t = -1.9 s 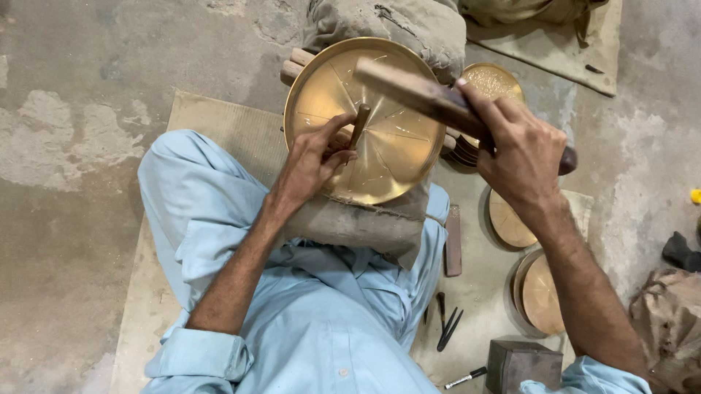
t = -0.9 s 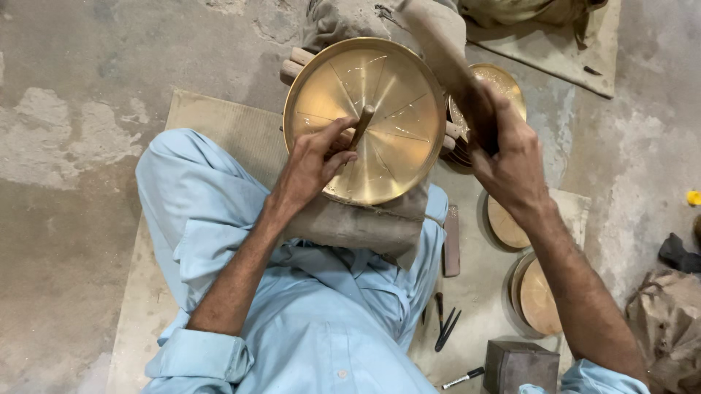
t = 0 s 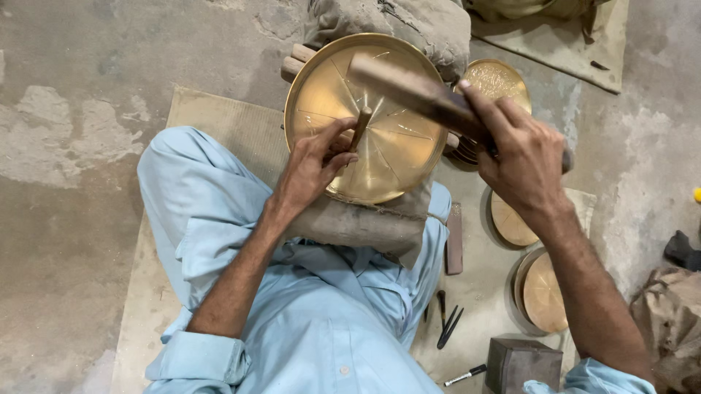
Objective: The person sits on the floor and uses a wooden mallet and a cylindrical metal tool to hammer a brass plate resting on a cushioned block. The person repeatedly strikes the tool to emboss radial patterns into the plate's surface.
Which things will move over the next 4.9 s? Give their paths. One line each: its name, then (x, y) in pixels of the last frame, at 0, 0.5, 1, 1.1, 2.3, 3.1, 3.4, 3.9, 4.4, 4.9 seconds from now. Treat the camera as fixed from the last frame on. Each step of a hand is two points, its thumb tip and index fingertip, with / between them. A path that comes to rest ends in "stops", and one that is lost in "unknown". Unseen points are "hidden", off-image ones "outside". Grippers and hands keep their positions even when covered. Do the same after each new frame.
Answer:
dark wooden mallet stick: (456, 111) (455, 127) (464, 79) (455, 131) (445, 104) (442, 100) (455, 127) (440, 101) (450, 83) (454, 77)
cylindrical metal punch: (359, 130) (359, 134) (359, 134) (357, 139) (354, 138) (353, 137) (354, 137) (352, 136) (349, 136) (346, 137)
left hand: (358, 159)/(358, 122) (358, 158)/(360, 121) (357, 159)/(358, 124) (357, 158)/(359, 124) (354, 165)/(352, 128) (355, 163)/(353, 129) (352, 163)/(350, 124) (352, 164)/(348, 128) (351, 166)/(345, 129) (352, 166)/(343, 130)
right hand: (485, 136)/(470, 85) (480, 152)/(464, 100) (466, 137)/(482, 77) (469, 145)/(462, 97) (476, 151)/(462, 92) (461, 148)/(459, 88) (466, 147)/(447, 104) (465, 143)/(457, 98) (460, 132)/(462, 74) (460, 122)/(466, 72)

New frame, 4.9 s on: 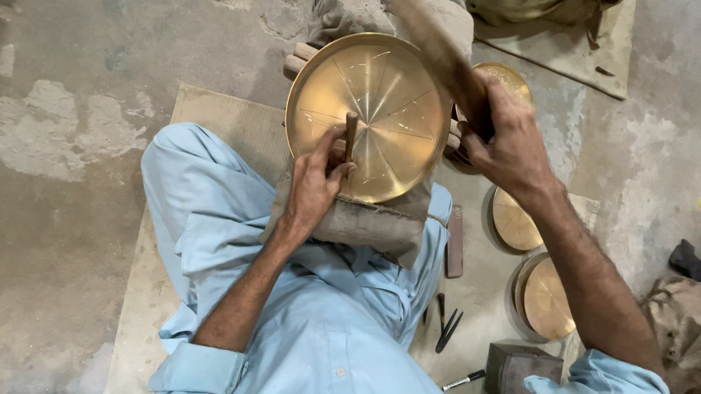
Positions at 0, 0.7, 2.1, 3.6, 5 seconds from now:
dark wooden mallet stick: (460, 79) (457, 123) (452, 115) (502, 144) (489, 102)
cylindrical metal punch: (350, 137) (349, 139) (341, 144) (367, 104) (368, 105)
left hand: (355, 166)/(348, 130) (353, 166)/(342, 130) (351, 171)/(335, 143) (358, 132)/(368, 91) (355, 129)/(370, 92)
right hand: (465, 124)/(473, 74) (465, 148)/(450, 102) (477, 123)/(428, 91) (464, 194)/(494, 175) (477, 160)/(512, 89)

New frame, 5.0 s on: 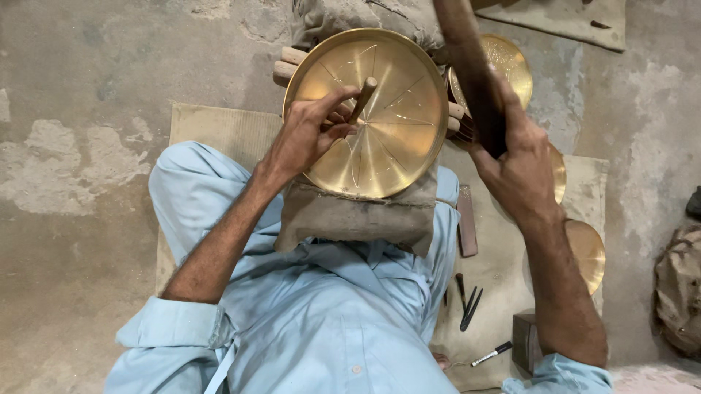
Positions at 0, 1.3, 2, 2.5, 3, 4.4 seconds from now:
dark wooden mallet stick: (476, 82) (468, 92) (483, 107) (478, 109) (470, 138) (442, 172)
cylindrical metal punch: (361, 103) (366, 106) (373, 110) (377, 112) (378, 119) (378, 139)
left hand: (353, 128)/(362, 90) (353, 132)/(365, 94) (355, 133)/(373, 97) (357, 135)/(375, 101) (355, 141)/(378, 108) (357, 152)/(385, 128)
right hand: (473, 140)/(496, 66) (472, 156)/(491, 85) (473, 155)/(500, 99) (473, 156)/(500, 110) (469, 176)/(490, 139) (426, 227)/(455, 183)

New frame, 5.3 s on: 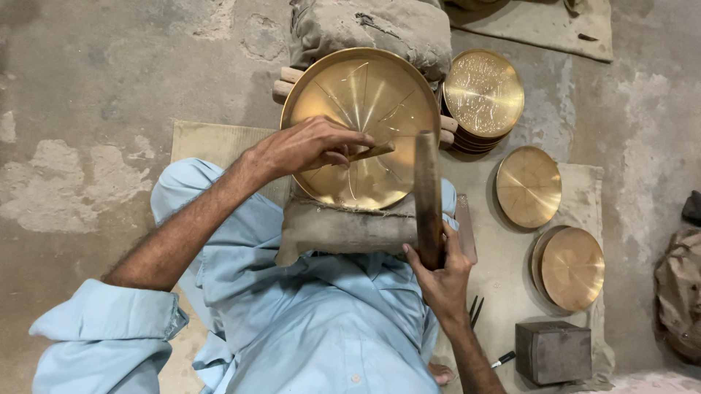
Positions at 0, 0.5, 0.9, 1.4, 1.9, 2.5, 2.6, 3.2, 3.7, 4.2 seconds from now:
dark wooden mallet stick: (429, 205) (474, 225) (421, 210) (417, 222) (414, 223) (519, 204) (513, 206) (433, 117) (399, 106) (398, 76)
cylindrical metal punch: (368, 152) (368, 159) (368, 163) (368, 167) (366, 167) (308, 119) (307, 123) stops
left hand: (350, 164)/(379, 142) (346, 166)/(382, 146) (341, 164)/(378, 151) (344, 164)/(376, 156) (334, 159)/(374, 155) (315, 148)/(302, 103) (316, 150)/(304, 111) stops
right hand: (408, 249)/(435, 221) (421, 239)/(454, 222) (402, 256)/(428, 227) (396, 264)/(417, 237) (390, 267)/(410, 246) (440, 239)/(481, 209) (422, 225)/(450, 201) (435, 164)/(450, 125) (420, 149)/(422, 94) (437, 124)/(421, 59)

